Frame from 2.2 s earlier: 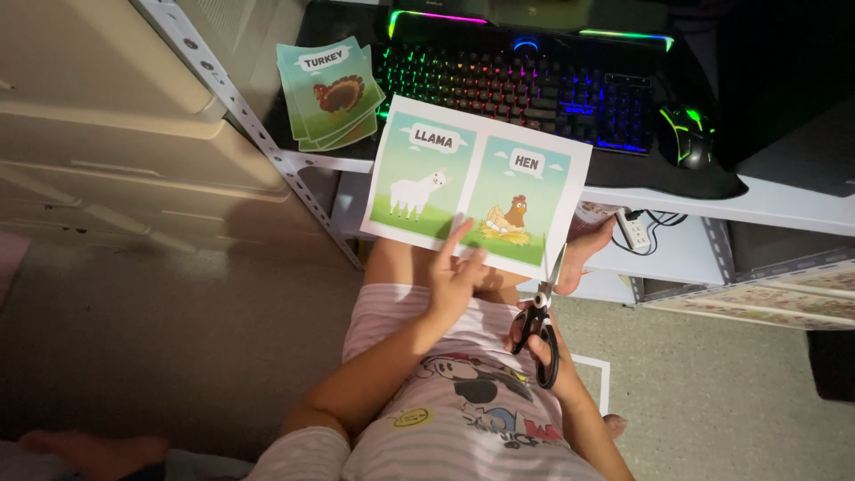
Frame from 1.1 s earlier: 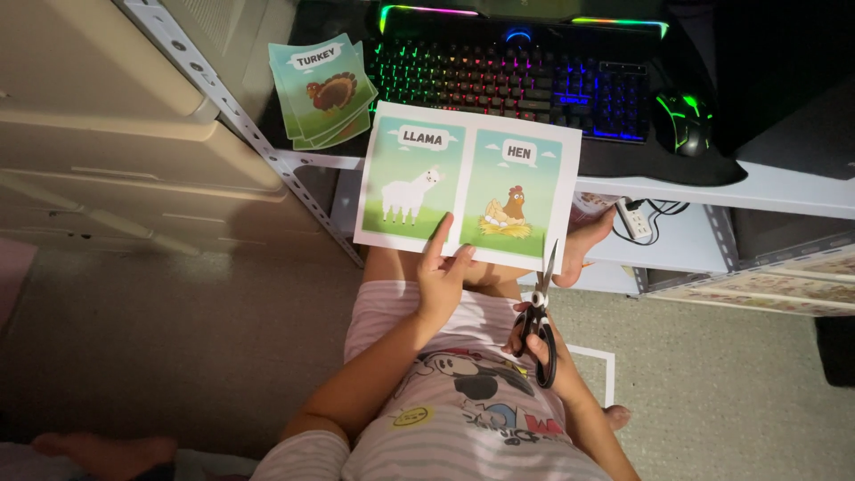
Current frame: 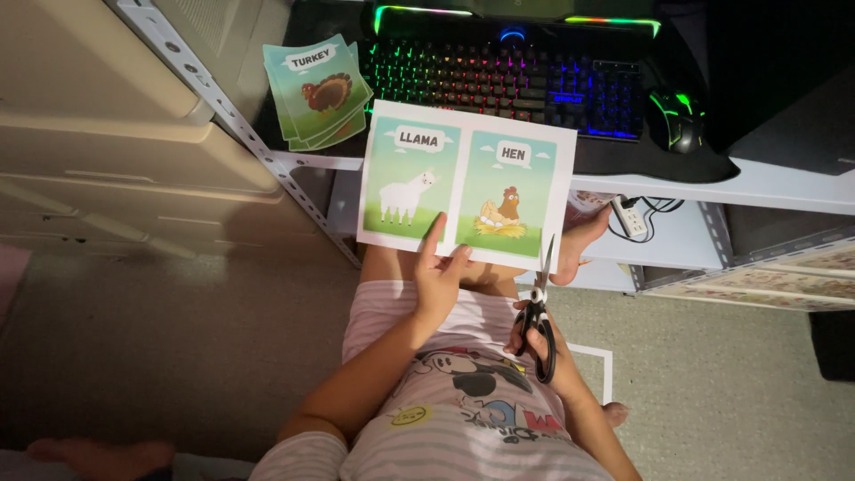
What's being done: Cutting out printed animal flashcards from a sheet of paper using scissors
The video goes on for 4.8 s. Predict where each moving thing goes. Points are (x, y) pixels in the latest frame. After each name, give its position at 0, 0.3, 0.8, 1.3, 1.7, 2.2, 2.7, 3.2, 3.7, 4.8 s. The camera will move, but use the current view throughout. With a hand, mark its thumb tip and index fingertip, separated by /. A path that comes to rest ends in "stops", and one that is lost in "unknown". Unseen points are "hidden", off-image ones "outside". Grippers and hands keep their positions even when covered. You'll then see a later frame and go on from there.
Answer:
llama and hen flashcard sheet: (466, 184) (461, 184) (466, 183) (469, 184) (468, 184) (463, 186) (461, 187) (462, 188) (480, 195) (484, 208)
black-handled scissors: (538, 299) (539, 299) (546, 306) (550, 310) (550, 310) (548, 311) (549, 311) (547, 311) (556, 311) (562, 308)
left hand: (465, 251)/(442, 218) (465, 252)/(440, 218) (468, 258)/(439, 224) (472, 266)/(441, 231) (471, 267)/(440, 234) (470, 266)/(436, 233) (468, 266)/(436, 233) (470, 267)/(438, 234) (477, 277)/(449, 241) (481, 285)/(455, 247)
right hand: (529, 330)/(515, 309) (531, 330)/(516, 308) (537, 345)/(520, 310) (545, 347)/(521, 314) (547, 348)/(520, 315) (544, 349)/(519, 316) (542, 351)/(520, 318) (540, 349)/(520, 320) (547, 348)/(527, 317) (544, 335)/(533, 314)

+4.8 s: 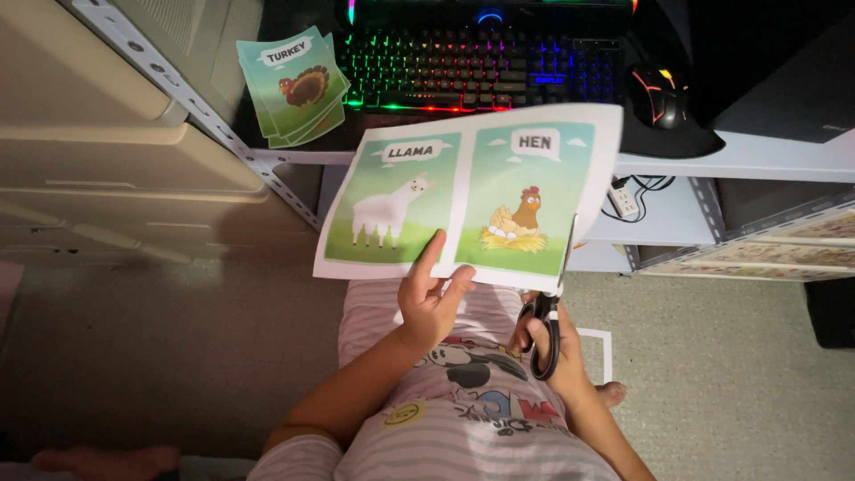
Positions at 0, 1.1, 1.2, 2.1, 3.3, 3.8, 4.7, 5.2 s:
llama and hen flashcard sheet: (468, 198) (481, 211) (481, 211) (489, 223) (496, 236) (496, 238) (450, 207) (438, 164)
black-handled scissors: (552, 294) (568, 292) (568, 292) (584, 290) (593, 289) (591, 292) (568, 304) (540, 304)
left hand: (469, 275)/(440, 239) (475, 294)/(446, 254) (475, 295)/(445, 255) (479, 301)/(451, 259) (482, 317)/(458, 275) (485, 315)/(459, 276) (426, 250)/(405, 220) (407, 205)/(400, 172)
right hand: (534, 323)/(523, 301) (540, 310)/(537, 309) (541, 310)/(537, 310) (560, 316)/(548, 302) (575, 303)/(562, 280) (566, 301)/(558, 281) (544, 330)/(538, 306) (525, 343)/(515, 309)

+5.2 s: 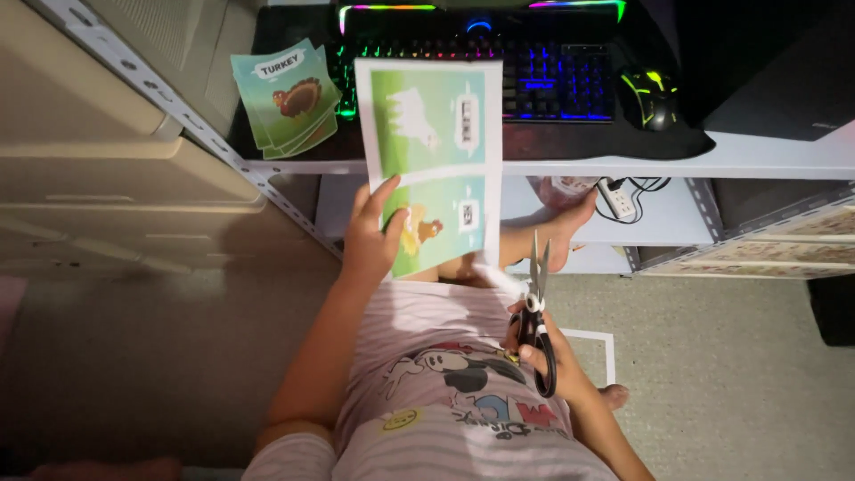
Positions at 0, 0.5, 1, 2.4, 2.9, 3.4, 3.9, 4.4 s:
llama and hen flashcard sheet: (432, 171) (433, 152) (448, 172) (449, 172) (453, 168) (461, 164) stops
black-handled scissors: (536, 307) (537, 301) (557, 293) (561, 293) (560, 296) (558, 302) stops
left hand: (402, 212)/(395, 180) (409, 218)/(379, 191) (426, 248)/(393, 216) (429, 251)/(395, 220) (426, 246)/(396, 214) (427, 234)/(402, 197) stops
right hand: (521, 346)/(511, 313) (522, 347)/(505, 301) (551, 344)/(528, 286) (572, 348)/(531, 288) (575, 349)/(532, 293) (570, 359)/(527, 302) (568, 361)/(524, 306) (564, 358)/(523, 311)

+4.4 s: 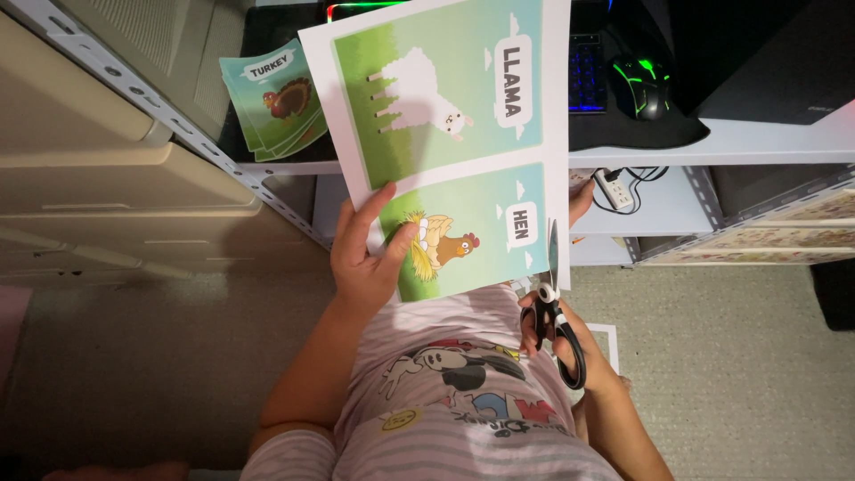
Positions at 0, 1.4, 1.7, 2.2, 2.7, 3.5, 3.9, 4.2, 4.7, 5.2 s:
llama and hen flashcard sheet: (449, 158) (445, 155) (460, 167) (463, 173) (469, 183) (481, 197) (482, 197) (489, 205) (488, 211) (500, 222)
black-handled scissors: (548, 297) (547, 294) (553, 296) (552, 297) (553, 292) (558, 289) (558, 285) (564, 285) (564, 282) (572, 281)
left hand: (413, 225)/(389, 187) (416, 226)/(387, 184) (426, 233)/(394, 189) (425, 236)/(397, 191) (427, 243)/(400, 198) (434, 252)/(409, 210) (433, 252)/(409, 208) (437, 256)/(414, 213) (439, 263)/(418, 218) (442, 275)/(425, 229)
right hand: (560, 349)/(519, 304) (545, 337)/(523, 308) (545, 331)/(522, 301) (537, 326)/(523, 302) (534, 320)/(525, 293) (535, 316)/(528, 301) (534, 314)/(532, 312) (540, 316)/(530, 299) (545, 320)/(530, 293) (554, 311)/(545, 271)

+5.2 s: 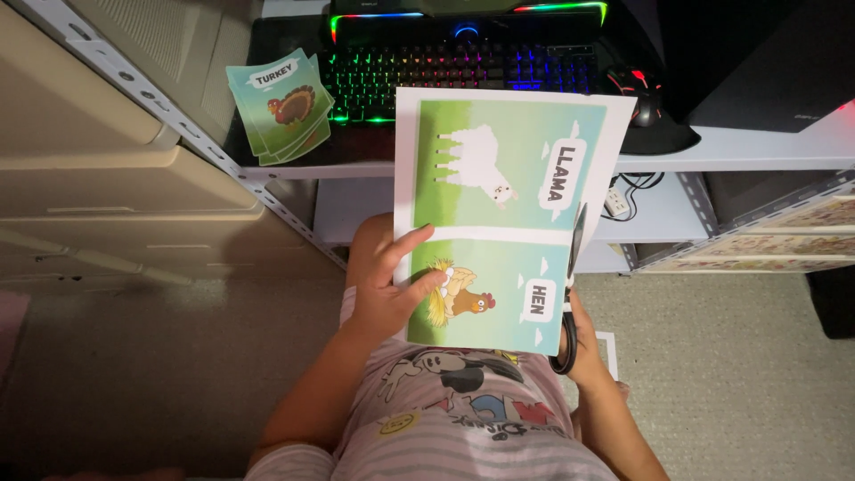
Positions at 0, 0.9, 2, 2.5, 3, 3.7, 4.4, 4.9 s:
llama and hen flashcard sheet: (500, 227) (500, 227) (511, 245) (512, 251) (515, 258) (520, 266) (516, 270) (496, 276)
black-handled scissors: (570, 286) (569, 284) (582, 279) (586, 280) (589, 283) (600, 278) (627, 253) (663, 248)
left hand: (443, 278)/(426, 233) (442, 281)/(424, 232) (453, 293)/(442, 246) (454, 296)/(444, 250) (454, 302)/(445, 259) (458, 308)/(451, 265) (451, 302)/(452, 258) (451, 263)/(488, 231)
right hand: (553, 316)/(543, 277) (547, 316)/(540, 278) (556, 305)/(559, 266) (555, 304)/(559, 266) (559, 297)/(563, 263) (570, 293)/(581, 250) (589, 275)/(598, 248) (601, 265)/(640, 234)

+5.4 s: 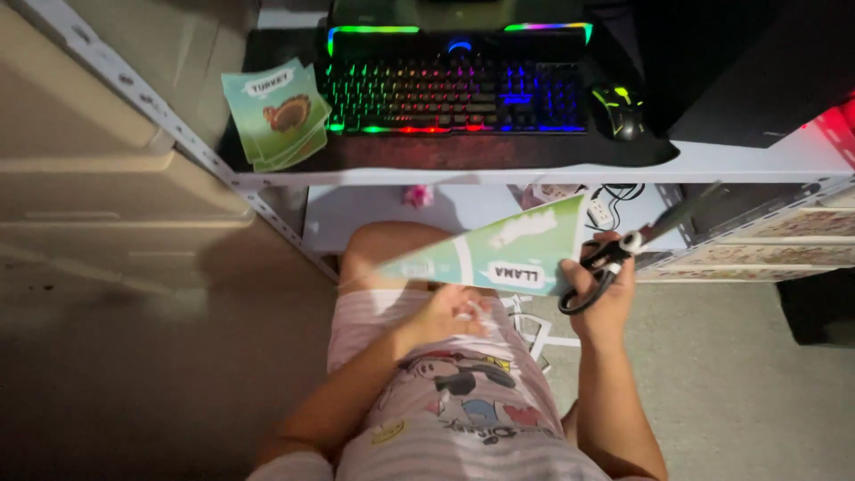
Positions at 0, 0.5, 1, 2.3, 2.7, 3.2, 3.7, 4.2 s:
llama and hen flashcard sheet: (488, 254) (437, 210) (398, 204) (401, 228) (411, 237) (418, 241) (413, 229) (409, 213)
black-handled scissors: (628, 244) (581, 253) (530, 287) (536, 283) (542, 278) (546, 275) (543, 277) (536, 283)
left hand: (477, 326)/(481, 296) (455, 252)/(450, 269) (454, 254)/(461, 290) (457, 280)/(467, 304) (477, 293)/(484, 312) (476, 291)/(492, 310) (473, 285)/(479, 289) (454, 266)/(462, 275)
right hand: (561, 259)/(601, 239) (550, 276)/(549, 257) (519, 335)/(502, 283) (531, 328)/(507, 278) (548, 320)/(515, 328) (555, 313)/(506, 268) (558, 317)/(512, 275) (550, 324)/(504, 285)

